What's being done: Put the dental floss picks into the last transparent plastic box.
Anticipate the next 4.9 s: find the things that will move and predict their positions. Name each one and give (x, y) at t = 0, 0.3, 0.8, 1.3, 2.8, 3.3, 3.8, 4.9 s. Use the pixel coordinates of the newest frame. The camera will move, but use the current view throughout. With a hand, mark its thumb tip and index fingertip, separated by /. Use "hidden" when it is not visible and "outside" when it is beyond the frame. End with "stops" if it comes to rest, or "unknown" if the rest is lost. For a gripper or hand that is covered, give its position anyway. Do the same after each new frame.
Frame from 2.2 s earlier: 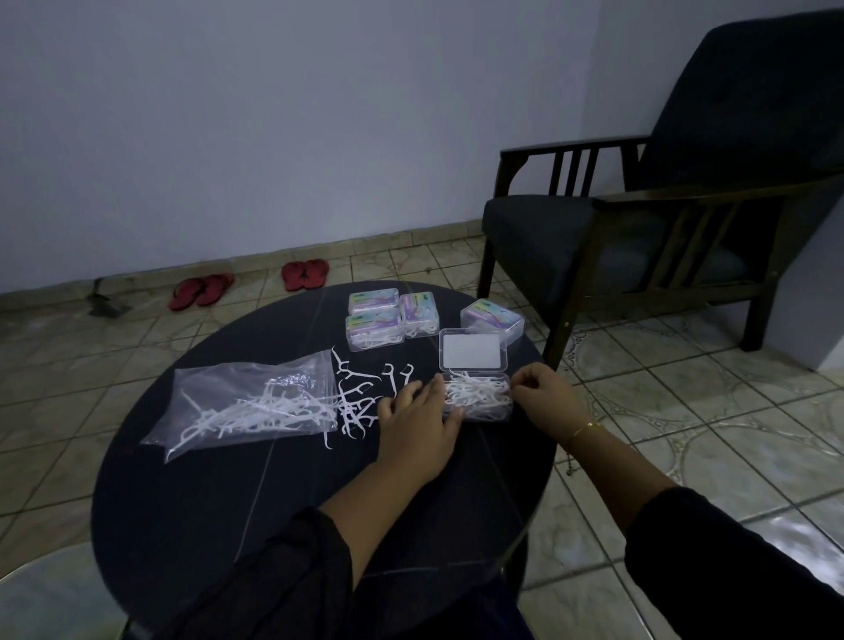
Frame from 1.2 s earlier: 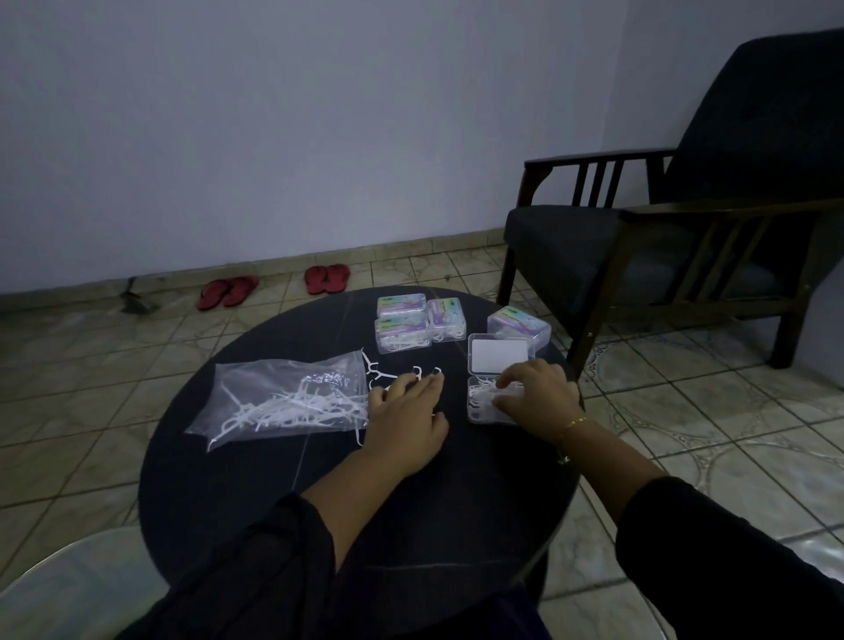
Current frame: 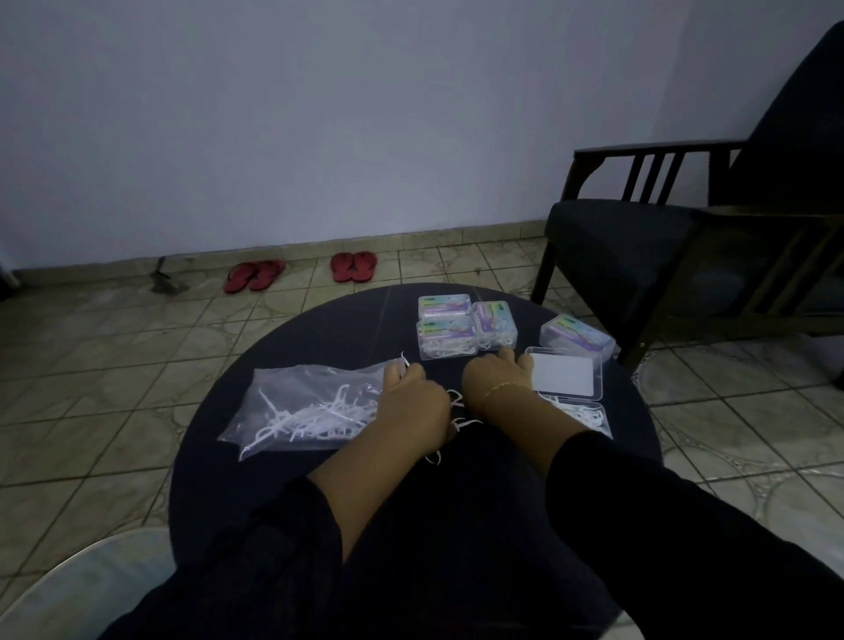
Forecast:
clear plastic box with labelled lid: (571, 401) (571, 401) (571, 401) (571, 401) (571, 401) (566, 410) (565, 410) (535, 385)
small bunch of white floss picks: (458, 399) (462, 404) (465, 411) (479, 390) (593, 412) (566, 422) (566, 422) hidden
left hand: (454, 417)/(433, 412) (455, 422)/(438, 420) (457, 416)/(445, 415) (464, 427)/(458, 418) (565, 396)/(569, 385) (548, 433)/(525, 396) (558, 433)/(497, 382) (552, 441)/(553, 400)
right hand: (471, 389)/(475, 376) (466, 408)/(480, 387) (467, 409)/(477, 391) (487, 395)/(501, 380) (606, 403)/(601, 405) (593, 417)/(593, 398) (596, 397)/(595, 364) (555, 395)/(550, 380)

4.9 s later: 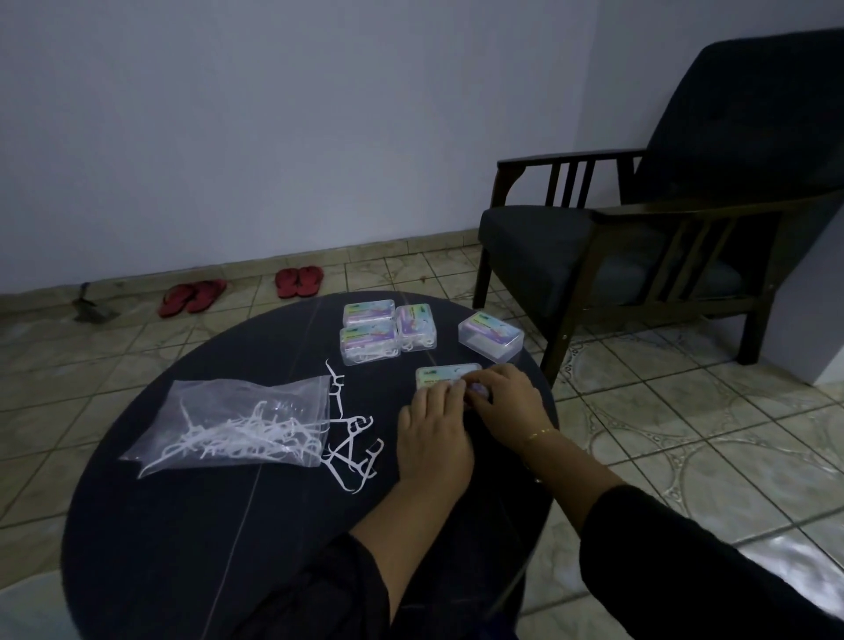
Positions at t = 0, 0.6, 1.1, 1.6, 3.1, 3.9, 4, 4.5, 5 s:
clear plastic box with labelled lid: (447, 380) (442, 352) stops
clear plastic box with labelled lid: (491, 335) (498, 345) (476, 418) (472, 423) (472, 413) stops
small bunch of white floss picks: (353, 453) (353, 453) (353, 453) (353, 453) (365, 440) (354, 437) (355, 437) (366, 453) (373, 468)
left hand: (462, 431)/(463, 392) (454, 398)/(448, 357) (467, 448)/(441, 388) (447, 443)/(415, 388) (353, 485)/(372, 462) (333, 500)/(347, 442) (336, 499)/(349, 440) (337, 481)/(349, 439) (337, 487)/(346, 448)
right hand: (465, 387)/(462, 374) (498, 361)/(507, 338) (458, 447)/(462, 414) (462, 449)/(463, 426) (380, 454)/(369, 418) (349, 440)/(334, 400) (350, 438)/(338, 407) (365, 443)/(374, 434) (383, 469)/(393, 452)

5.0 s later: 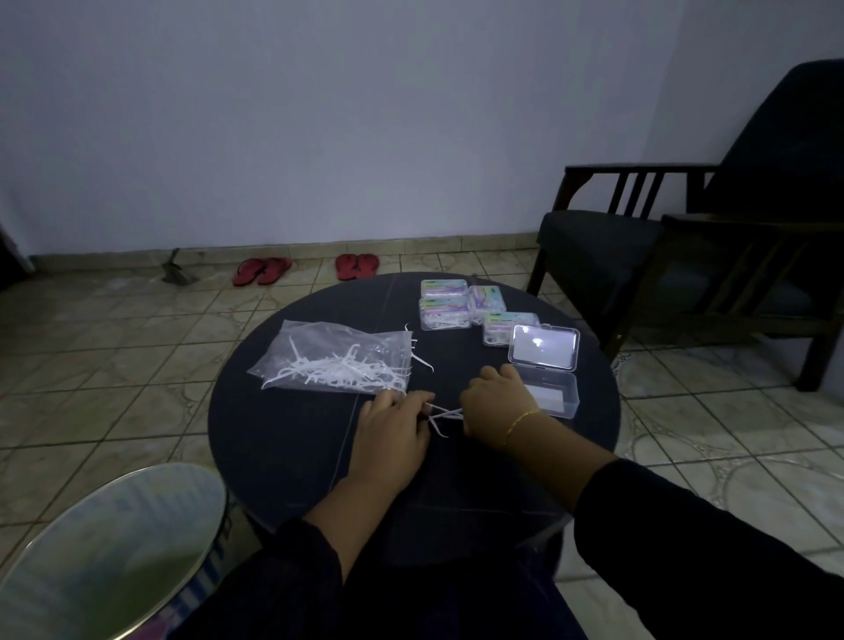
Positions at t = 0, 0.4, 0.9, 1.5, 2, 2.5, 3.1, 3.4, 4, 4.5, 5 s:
clear plastic zip bag: (336, 358) (336, 358) (336, 358) (336, 358) (336, 358) (336, 358) (336, 358) (353, 359) (365, 351) (397, 309) (388, 313)
pile of white floss picks: (339, 371) (339, 371) (339, 371) (339, 371) (339, 371) (339, 371) (339, 371) (339, 371) (370, 357) (394, 313) (389, 322)
small bunch of white floss picks: (446, 416) (455, 425) (465, 432) (468, 407) (555, 379) (536, 394) stops
left hand: (424, 418)/(433, 388) (442, 421)/(446, 396) (441, 419)/(436, 419) (445, 417)/(438, 413) (532, 367)/(523, 367) (511, 383)/(516, 373) (436, 375)/(435, 333) (345, 398)/(351, 300) (354, 380)/(368, 302) (360, 314)/(391, 270) (346, 314)/(396, 267)
right hand: (463, 410)/(469, 400) (471, 422)/(480, 409) (487, 433)/(494, 417) (534, 364)/(549, 378) (572, 384)/(568, 375) (563, 375)/(553, 366) (468, 357)/(461, 350) (405, 349)/(417, 380) (423, 336)/(417, 343) (426, 343)/(420, 338) (431, 365)/(425, 351)

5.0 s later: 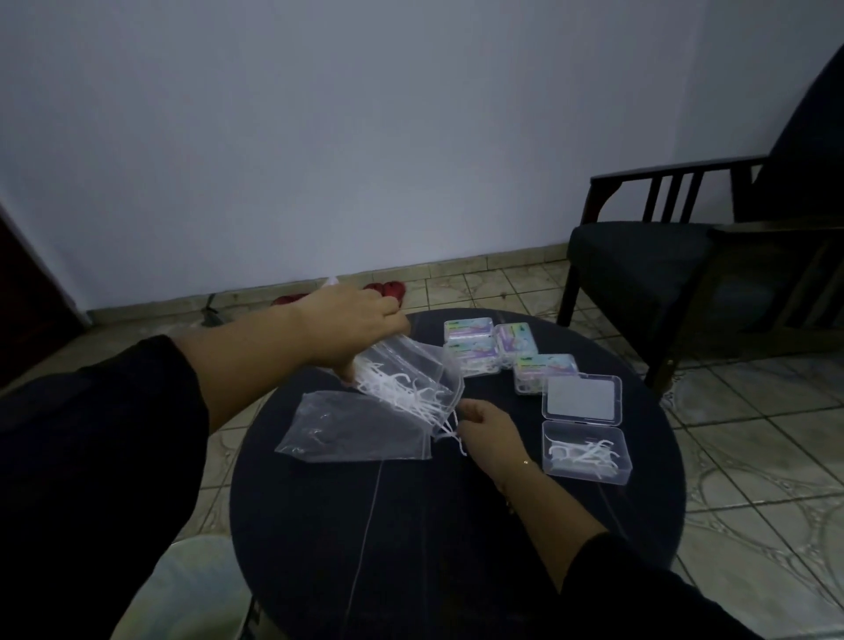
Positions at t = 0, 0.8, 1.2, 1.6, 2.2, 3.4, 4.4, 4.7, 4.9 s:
clear plastic zip bag: (406, 376) (407, 375) (402, 367) (411, 363) (385, 388) (330, 435) stops
pile of white floss picks: (406, 393) (415, 400) (437, 412) (454, 455) (458, 440) stops
small bunch of white floss picks: hidden hidden hidden hidden hidden hidden (481, 457) (504, 437) (527, 408)
left hand: (361, 383)/(411, 327) (370, 375)/(426, 317) (365, 357)/(423, 305) (386, 352)/(430, 300) (354, 400)/(391, 333) (430, 461)/(424, 441) (454, 477)/(450, 462) (450, 476)/(453, 457) (473, 478)/(472, 470)
right hand: (458, 428)/(451, 409) (425, 441)/(443, 399) (446, 423)/(473, 368) (438, 417)/(450, 393) (419, 385)/(427, 400) (463, 458)/(461, 416) (496, 482)/(504, 481) (505, 424)/(501, 430) (542, 402)/(534, 411)

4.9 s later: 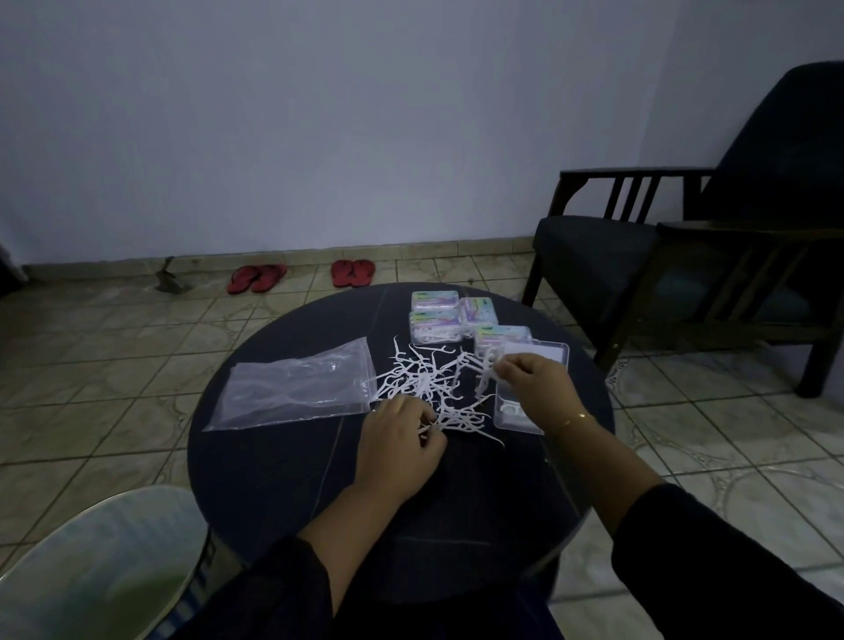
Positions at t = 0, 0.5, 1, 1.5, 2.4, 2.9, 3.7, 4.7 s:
small bunch of white floss picks: (484, 366) (528, 389) (519, 407) hidden hidden hidden hidden hidden
small bunch of white floss picks: hidden hidden hidden (463, 418) (445, 411) (455, 398) (512, 396) (519, 403)
left hand: (430, 428)/(430, 421) (503, 405)/(490, 376) (502, 417)/(498, 398) (458, 435)/(423, 387) (429, 426)/(408, 412) (426, 424)/(411, 414) (422, 427)/(414, 421) (421, 403)/(414, 411)
right hand: (498, 360)/(490, 369) (546, 376)/(537, 388) (536, 390)/(531, 379) (471, 427)/(461, 386) (457, 411)/(453, 408) (461, 381)/(460, 392) (525, 396)/(519, 378) (512, 417)/(526, 386)

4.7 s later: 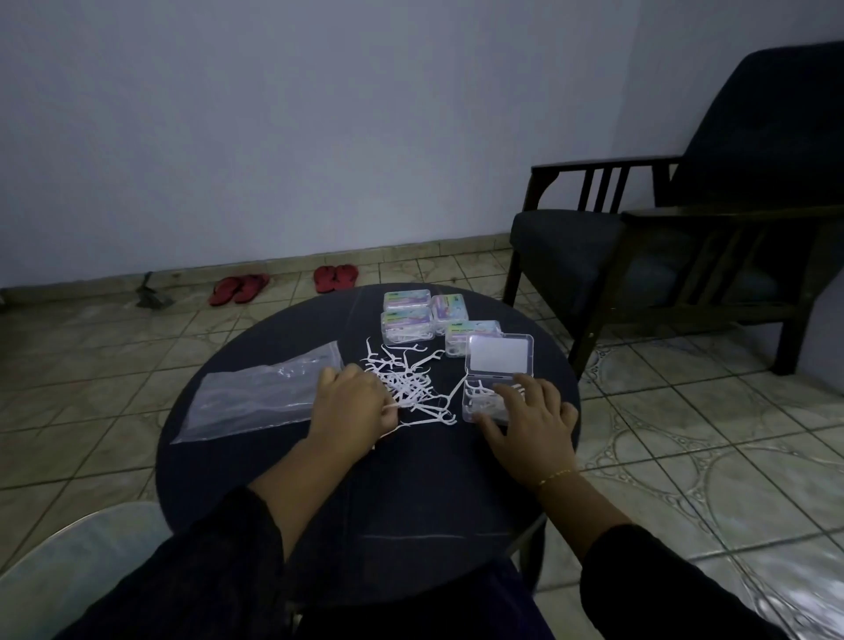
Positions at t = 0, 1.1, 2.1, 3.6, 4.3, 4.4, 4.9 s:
left hand: (389, 401)/(383, 410) (483, 387)/(474, 393) (486, 396)/(488, 369) (486, 390)/(496, 369) (397, 427)/(384, 395) (392, 416)/(378, 385) (387, 415)/(389, 396)
right hand: (478, 410)/(492, 379) (518, 394)/(530, 361) (502, 396)/(499, 380) (522, 398)/(531, 367) (446, 447)/(446, 410) (423, 428)/(428, 388) (429, 404)/(428, 400)

